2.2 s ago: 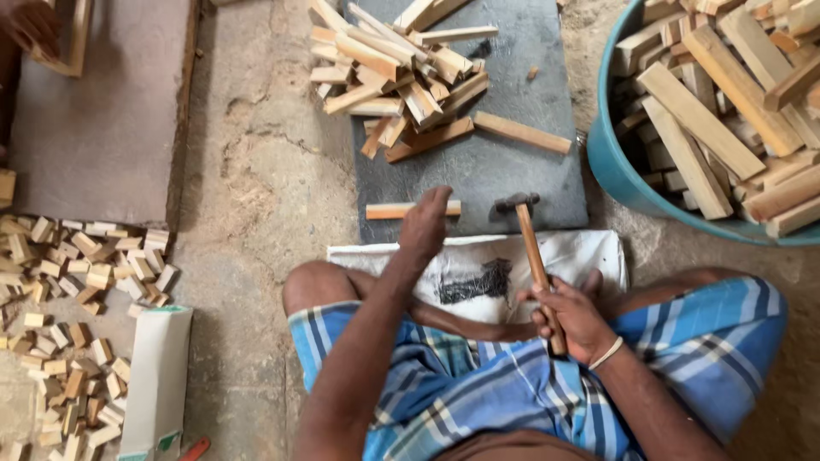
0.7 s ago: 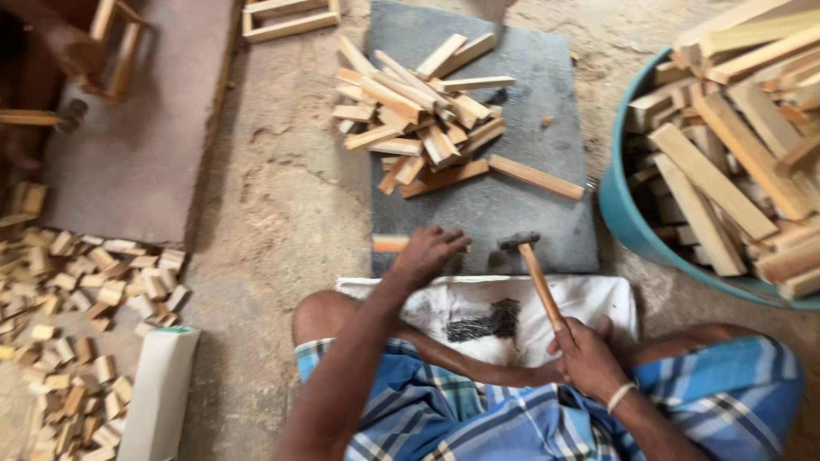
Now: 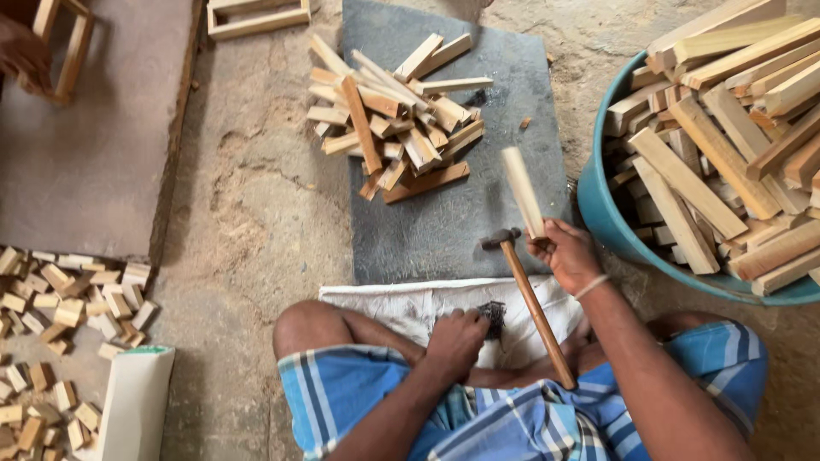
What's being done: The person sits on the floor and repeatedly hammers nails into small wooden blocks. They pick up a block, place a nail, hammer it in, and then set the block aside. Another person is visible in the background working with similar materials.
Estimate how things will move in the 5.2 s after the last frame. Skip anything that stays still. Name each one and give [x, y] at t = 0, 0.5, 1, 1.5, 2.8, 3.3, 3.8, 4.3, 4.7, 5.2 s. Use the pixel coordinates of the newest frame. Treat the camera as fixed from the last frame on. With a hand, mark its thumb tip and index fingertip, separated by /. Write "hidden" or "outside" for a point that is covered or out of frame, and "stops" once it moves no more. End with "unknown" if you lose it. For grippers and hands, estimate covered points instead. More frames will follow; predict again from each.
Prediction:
wooden-handled hammer: [533, 305] [533, 305] [519, 287] [515, 293] [517, 311] [505, 299] [505, 281] [506, 279] [509, 296] [503, 283]
tan wooden stick: [524, 195] [436, 244] [392, 253] stops
left hand: [475, 341]/[478, 333] [488, 333]/[491, 331] [450, 290]/[454, 283] [429, 265]/[440, 254] [481, 326]/[485, 308] [437, 279]/[448, 262] [437, 286]/[438, 279] [445, 292]/[447, 281] [419, 242]/[416, 229] [443, 248]/[435, 228]
right hand: [545, 221]/[531, 218] [481, 256]/[477, 252] [512, 308]/[526, 278] [517, 336]/[525, 305] [524, 294]/[546, 232] [512, 302]/[556, 254] [503, 325]/[501, 297] [497, 318]/[496, 294] [508, 312]/[499, 299] [507, 318]/[513, 308]

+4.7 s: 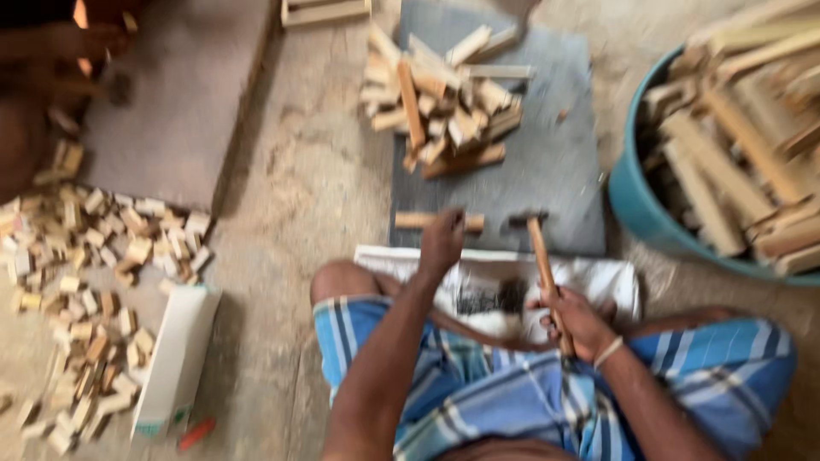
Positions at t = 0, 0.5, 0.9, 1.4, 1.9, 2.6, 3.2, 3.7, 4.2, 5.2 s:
wooden-handled hammer: [547, 279] [543, 262] [546, 255] [545, 256] [557, 278] [537, 274] [539, 281] [530, 261] [587, 250] [550, 283]
tan wooden stick: [438, 222] [439, 224] [438, 224] [441, 224] [451, 232] [433, 232] [433, 235] [432, 238] [435, 236] [415, 148]
left hand: [464, 221]/[462, 209] [486, 229]/[480, 209] [481, 232]/[477, 205] [476, 233]/[478, 210] [423, 216]/[397, 205] [486, 287]/[496, 274] [472, 229]/[472, 213] [477, 235]/[471, 215] [462, 234]/[457, 201] [465, 190]/[477, 148]
right hand: [545, 295]/[537, 285] [544, 296]/[550, 290] [550, 295]/[559, 280] [551, 297]/[564, 295] [551, 297]/[553, 308] [532, 297]/[536, 308] [531, 298]/[536, 311] [541, 302]/[552, 286] [577, 298]/[589, 278] [536, 315]/[565, 280]

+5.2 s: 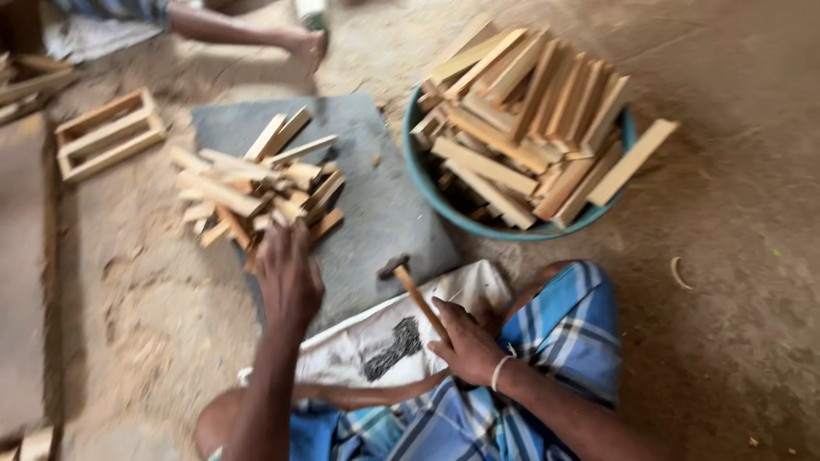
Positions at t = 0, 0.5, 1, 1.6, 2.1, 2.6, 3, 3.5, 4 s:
tan wooden stick: [252, 244] [214, 204] [214, 204] [214, 204] [214, 204] [214, 204] [214, 204] [199, 185] [193, 158]
bundle of wooden sticks: hidden hidden hidden [563, 106] [584, 104] [545, 155] [313, 299] [288, 235] [311, 261]
heap of wooden sticks: [256, 192] [256, 192] [256, 192] [256, 192] [256, 192] [256, 192] [256, 192] [235, 172] [245, 162]
left hand: [311, 264]/[299, 225] [351, 378]/[322, 348] [373, 376]/[359, 341] [382, 354]/[374, 330] [376, 355]/[367, 332] [382, 360]/[373, 337] [384, 365]/[376, 343] [398, 367]/[391, 345] [400, 366]/[393, 346]
right hand: [430, 341]/[437, 297] [621, 147]/[652, 142] [566, 91]/[591, 80] [539, 108]/[561, 92] [551, 124]/[577, 91] [505, 205]/[517, 132] [337, 315]/[292, 299] [300, 258]/[262, 244] [331, 284]/[295, 264]

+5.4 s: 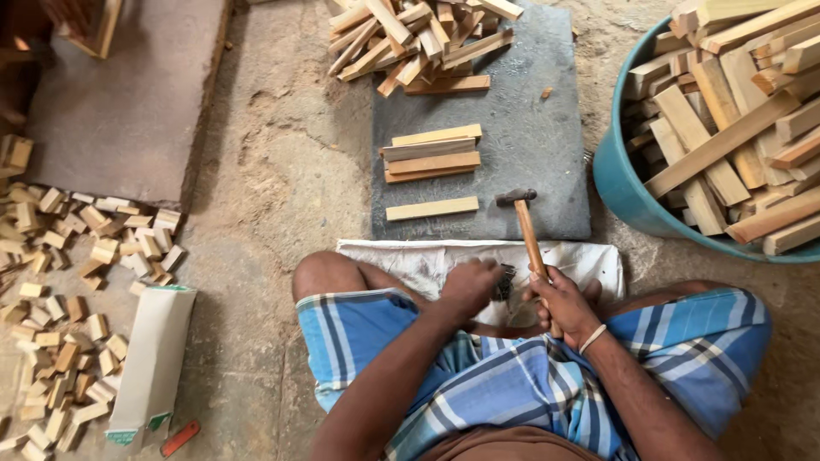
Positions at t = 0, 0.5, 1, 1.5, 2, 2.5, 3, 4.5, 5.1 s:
wooden-handled hammer: [534, 256] [513, 258] [515, 249] [515, 252] [504, 230] [531, 247] [538, 247] [524, 255] [516, 233]
pale yellow wooden stick: [432, 207] [432, 207] [432, 207] [417, 209] [415, 210] [414, 208] [431, 178] [416, 213] [414, 216]
left hand: [485, 279]/[489, 274] [481, 284]/[489, 275] [474, 259]/[476, 246] [450, 203]/[449, 183] [457, 209]/[448, 187] [442, 207]/[436, 175] [424, 177]/[411, 162] [449, 204]/[446, 189] [453, 208]/[450, 194]
right hand: [533, 281]/[529, 274] [507, 276]/[504, 274] [509, 270]/[508, 272] [512, 277]/[506, 275] [518, 269]/[529, 252] [528, 270]/[538, 261] [533, 276]/[536, 284] [520, 275]/[521, 284] [524, 278]/[535, 264]

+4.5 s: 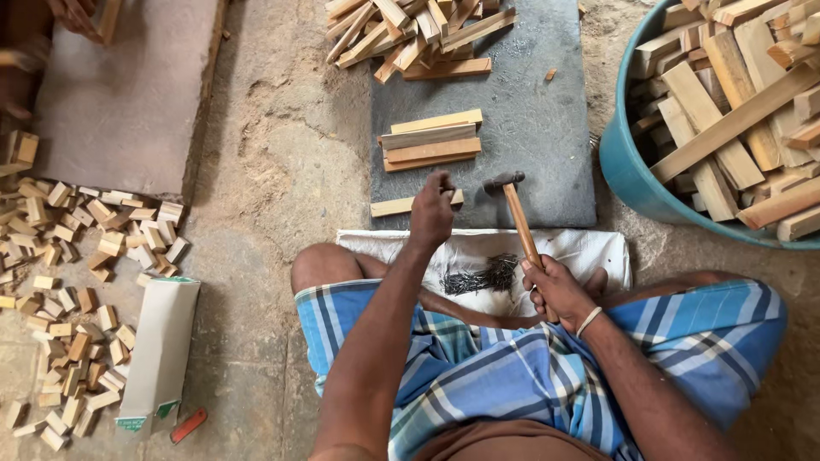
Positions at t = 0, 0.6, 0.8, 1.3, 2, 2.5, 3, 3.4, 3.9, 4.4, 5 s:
wooden-handled hammer: [528, 243] [519, 222] [513, 230] [517, 224] [546, 241] [545, 239] [546, 243] [546, 244] [532, 240] [527, 240] [521, 234]
pale yellow wooden stick: [416, 202] [414, 207] [415, 205] [417, 204] [246, 86] stops
grey and tan wooden stick: [428, 136] [428, 136] [428, 136] [428, 136] [431, 136] [434, 145] [427, 199] stops
left hand: [451, 193]/[448, 177] [455, 197]/[452, 183] [457, 197]/[453, 180] [449, 197]/[453, 178] [412, 155]/[409, 130] [426, 162]/[431, 148] [422, 211]/[427, 200] [498, 295]/[511, 280] [500, 278]/[508, 265] [495, 273]/[497, 262] [465, 238]/[472, 222]
right hand: [524, 264]/[525, 274] [528, 267]/[539, 253] [527, 268]/[541, 261] [535, 268]/[546, 263] [537, 275]/[542, 281] [534, 274]/[540, 276] [533, 274]/[538, 272] [538, 266]/[539, 266] [531, 264]/[528, 266] [522, 267]/[525, 265] [519, 255]/[520, 263]

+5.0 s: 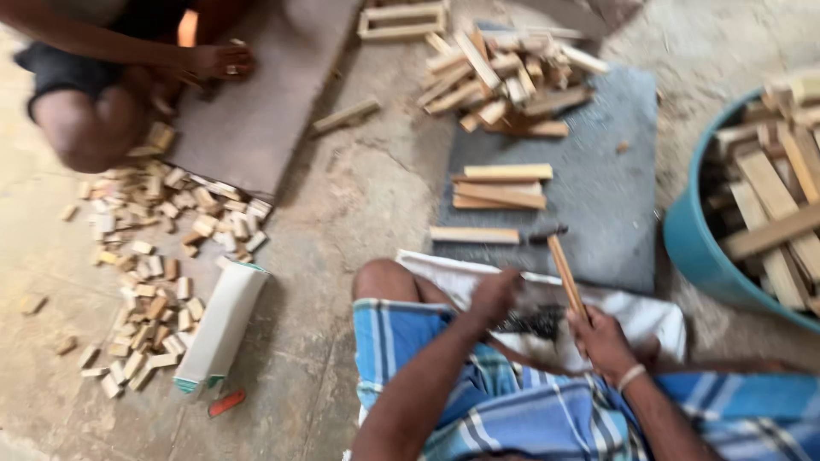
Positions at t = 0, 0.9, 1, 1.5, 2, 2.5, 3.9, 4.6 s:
wooden-handled hammer: [573, 292] [567, 272] [554, 276] [557, 278] [606, 305] [601, 290] [565, 289] [584, 302]
grey and tan wooden stick: [474, 236] [466, 241] [467, 242] [471, 242] [491, 203] [489, 238] [482, 238] [474, 247]
left hand: [515, 285]/[524, 271] [514, 245]/[511, 228] [514, 243]/[511, 227] [513, 248]/[500, 207] [505, 206]/[495, 184] [507, 263]/[510, 241] [537, 311]/[542, 291] [516, 244]/[518, 225]
right hand: [567, 311]/[567, 320] [572, 314]/[585, 301] [566, 313]/[581, 303] [572, 318]/[586, 313] [600, 331]/[597, 340] [581, 313]/[589, 306] [559, 315]/[561, 321] [576, 321]/[574, 329]

